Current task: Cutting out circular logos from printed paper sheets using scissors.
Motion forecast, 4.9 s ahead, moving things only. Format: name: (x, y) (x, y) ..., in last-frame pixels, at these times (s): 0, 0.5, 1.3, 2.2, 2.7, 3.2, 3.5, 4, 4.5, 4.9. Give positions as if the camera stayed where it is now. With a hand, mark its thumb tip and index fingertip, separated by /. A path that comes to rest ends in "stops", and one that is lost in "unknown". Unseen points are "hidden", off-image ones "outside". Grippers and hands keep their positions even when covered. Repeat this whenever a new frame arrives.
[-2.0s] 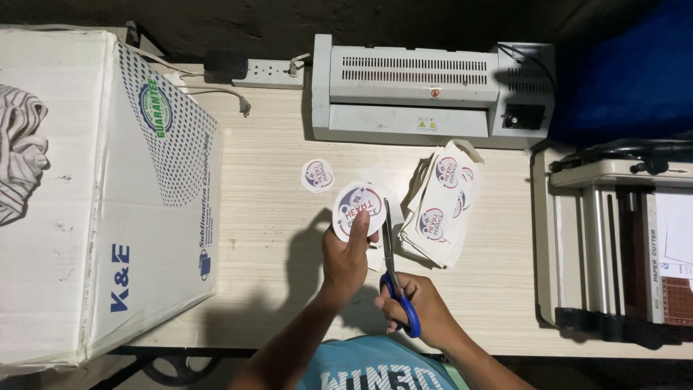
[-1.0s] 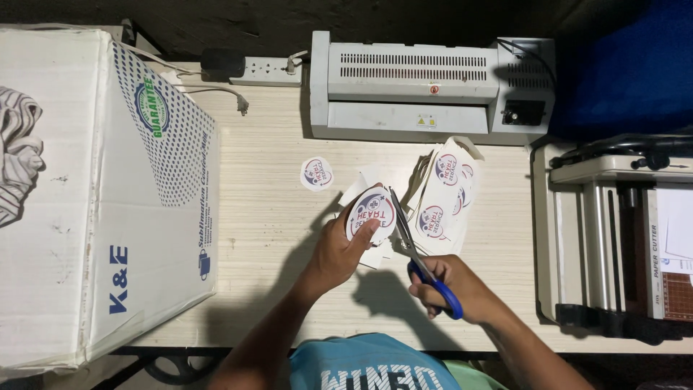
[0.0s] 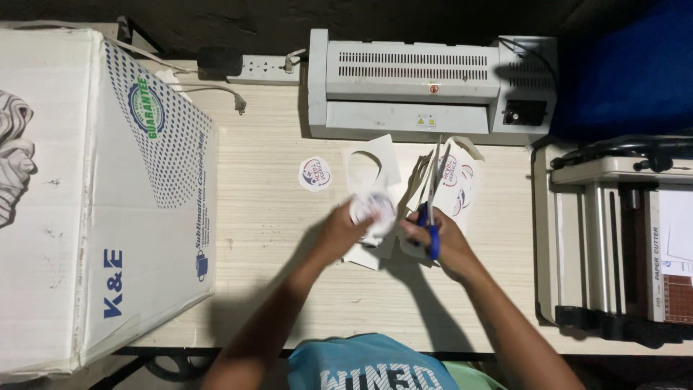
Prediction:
blue-handled scissors: (430, 208) (409, 229) (421, 246) (431, 220) (428, 214) (393, 276) (385, 277) (388, 275) (390, 273) (396, 272)
round paper logo cutout: (372, 212) (310, 183) (306, 179) stops
paper with Heart Service logo: hidden (354, 229) (355, 230) (375, 238) (373, 249) (342, 217) (349, 218) stops
left hand: (376, 216)/(371, 207) (308, 192)/(304, 188) (334, 230)/(324, 222) (358, 249)/(372, 246) (370, 256)/(380, 233) (345, 227)/(349, 231) (349, 226)/(354, 230) (356, 228)/(361, 238) (355, 226)/(364, 238) (352, 224)/(358, 227)
right hand: (405, 229)/(407, 225) (389, 247)/(397, 245) (402, 264)/(408, 261) (399, 238)/(396, 231) (403, 237)/(407, 228) (377, 302)/(382, 291) (368, 310)/(376, 298) (374, 302)/(379, 298) (377, 298)/(385, 301) (384, 298)/(397, 302)

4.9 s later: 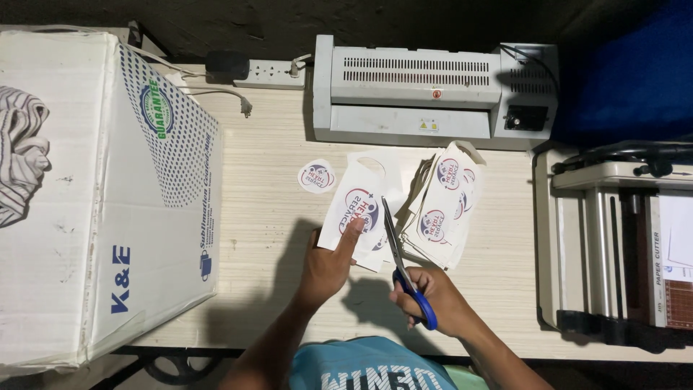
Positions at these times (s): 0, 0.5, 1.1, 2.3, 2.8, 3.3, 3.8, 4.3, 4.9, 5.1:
blue-handled scissors: (402, 271) (404, 265) (413, 266) (393, 261) (403, 259) (421, 261) (387, 272) (393, 262) (408, 263) (412, 263)
paper with Heart Service logo: (360, 212) (366, 218) (366, 220) (365, 221) (363, 219) (360, 219) (339, 206) (359, 211) stops
left hand: (359, 222)/(364, 226) (369, 230)/(368, 246) (365, 231)/(365, 238) (373, 235)/(377, 237) (369, 232)/(372, 227) (363, 233)/(367, 225) (371, 222)/(369, 216) (371, 219)/(373, 207) stops
right hand: (389, 296)/(402, 301) (390, 293)/(397, 291) (403, 291)/(416, 297) (373, 285)/(379, 287) (393, 285)/(401, 290) (415, 288)/(427, 291) (378, 302)/(380, 300) (374, 291)/(383, 294) (397, 287)/(406, 291) (405, 289)/(417, 294)

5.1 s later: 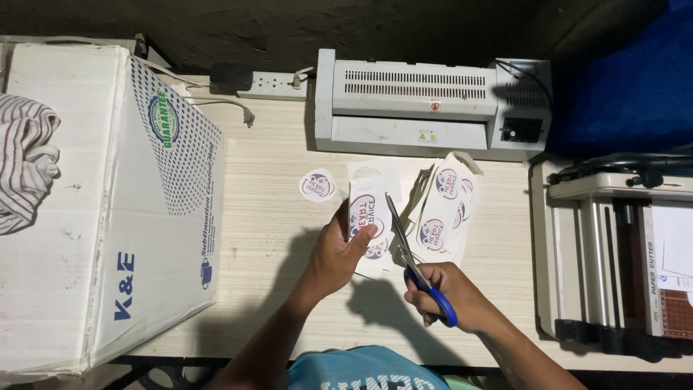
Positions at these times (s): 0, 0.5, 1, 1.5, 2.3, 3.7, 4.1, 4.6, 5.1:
blue-handled scissors: (413, 269) (413, 272) (390, 280) (397, 267) (421, 271) (395, 273) (397, 277) (396, 268) (413, 270)
paper with Heart Service logo: (364, 216) (363, 213) (357, 218) (363, 221) (362, 220) (356, 220) (359, 222) (368, 229) (364, 226)
left hand: (373, 227)/(371, 209) (363, 223)/(365, 202) (367, 224)/(366, 207) (375, 225)/(368, 198) (371, 229)/(374, 197) (370, 221)/(373, 225) (372, 225)/(375, 228) (381, 234)/(381, 241) (374, 235)/(371, 242)
right hand: (405, 294)/(417, 299) (402, 301)/(412, 305) (373, 302)/(380, 307) (385, 293)/(389, 295) (414, 301)/(427, 303) (384, 299)/(394, 303) (386, 301)/(395, 305) (387, 295)/(392, 296) (407, 296)/(416, 300)

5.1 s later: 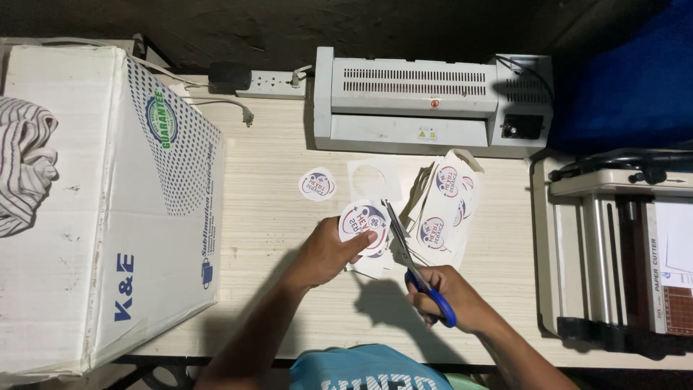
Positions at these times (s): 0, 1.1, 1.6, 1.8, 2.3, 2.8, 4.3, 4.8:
blue-handled scissors: (414, 269) (435, 226) (415, 213) (419, 215) (412, 221) (420, 231) (419, 252) (429, 227)
paper with Heart Service logo: (364, 225) (379, 182) (379, 234) (370, 228) (366, 234) (309, 189) stops
paper with Heart Service logo: (372, 248) (372, 248) (372, 248) (372, 248) (372, 248) (372, 248) (369, 224) (380, 244)
left hand: (374, 234)/(370, 241) (386, 197)/(378, 199) (386, 244)/(385, 234) (368, 227)/(376, 229) (363, 231)/(372, 235) (308, 192)/(295, 185) (348, 241)/(351, 237) (359, 266)/(364, 256)
right hand: (407, 296)/(416, 299) (435, 252)/(439, 254) (392, 236)/(400, 231) (392, 232)/(397, 226) (393, 239)/(394, 234) (399, 247)/(401, 244) (395, 266)/(399, 263) (401, 246)/(409, 243)

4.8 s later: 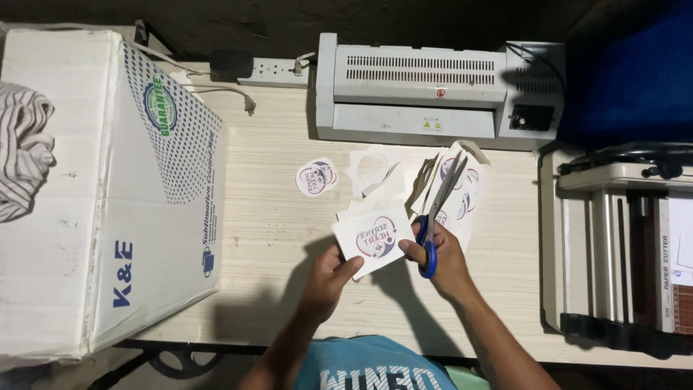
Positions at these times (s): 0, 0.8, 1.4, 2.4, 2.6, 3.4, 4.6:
blue-handled scissors: (432, 222) (395, 289) (395, 282) (411, 279) (410, 278) (412, 269) (393, 278)
paper with Heart Service logo: (376, 238) (344, 233) (372, 239) (350, 229) (348, 228) (358, 240) (359, 237)
left hand: (359, 260)/(365, 251) (361, 244)/(363, 232) (375, 250)/(379, 240) (365, 245)/(368, 233) (364, 243)/(368, 232) (372, 256)/(373, 238) (376, 243)/(378, 235)
right hand: (403, 241)/(411, 239) (381, 320)/(383, 302) (378, 309)/(384, 306) (405, 307)/(410, 307) (402, 305)/(409, 309) (402, 297)/(414, 299) (377, 306)/(385, 308)

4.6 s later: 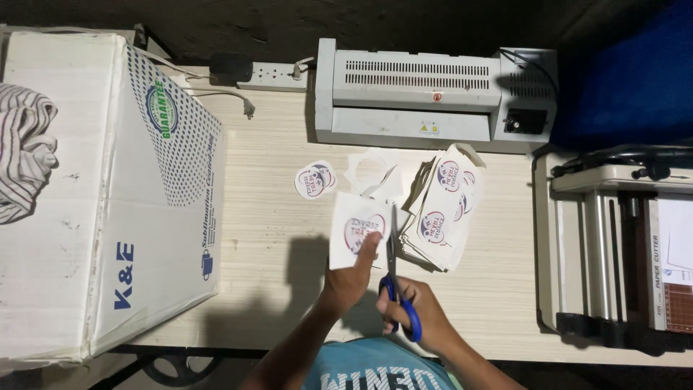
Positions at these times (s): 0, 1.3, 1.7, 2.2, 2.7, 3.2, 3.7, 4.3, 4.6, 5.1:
blue-handled scissors: (393, 277) (426, 270) (418, 269) (397, 276) (402, 268) (414, 273) (418, 270) (437, 277) (431, 277) (403, 283)
paper with Heart Service logo: (364, 233) (364, 230) (366, 213) (362, 222) (362, 225) (358, 232) (366, 241) (367, 253) (372, 242) (370, 226)
left hand: (375, 243)/(377, 235) (373, 240)/(369, 233) (371, 238)/(368, 216) (374, 228)/(375, 229) (374, 232)/(374, 221) (369, 240)/(368, 233) (377, 252)/(372, 234) (375, 266)/(372, 248) (374, 254)/(378, 231) (381, 234)/(386, 235)
right hand: (377, 305)/(385, 307) (422, 299)/(433, 300) (416, 305)/(423, 304) (383, 304)/(390, 305) (397, 297)/(403, 300) (412, 302)/(421, 303) (414, 301)/(422, 299) (445, 308)/(447, 306) (436, 314)/(441, 310) (389, 309)/(398, 313)

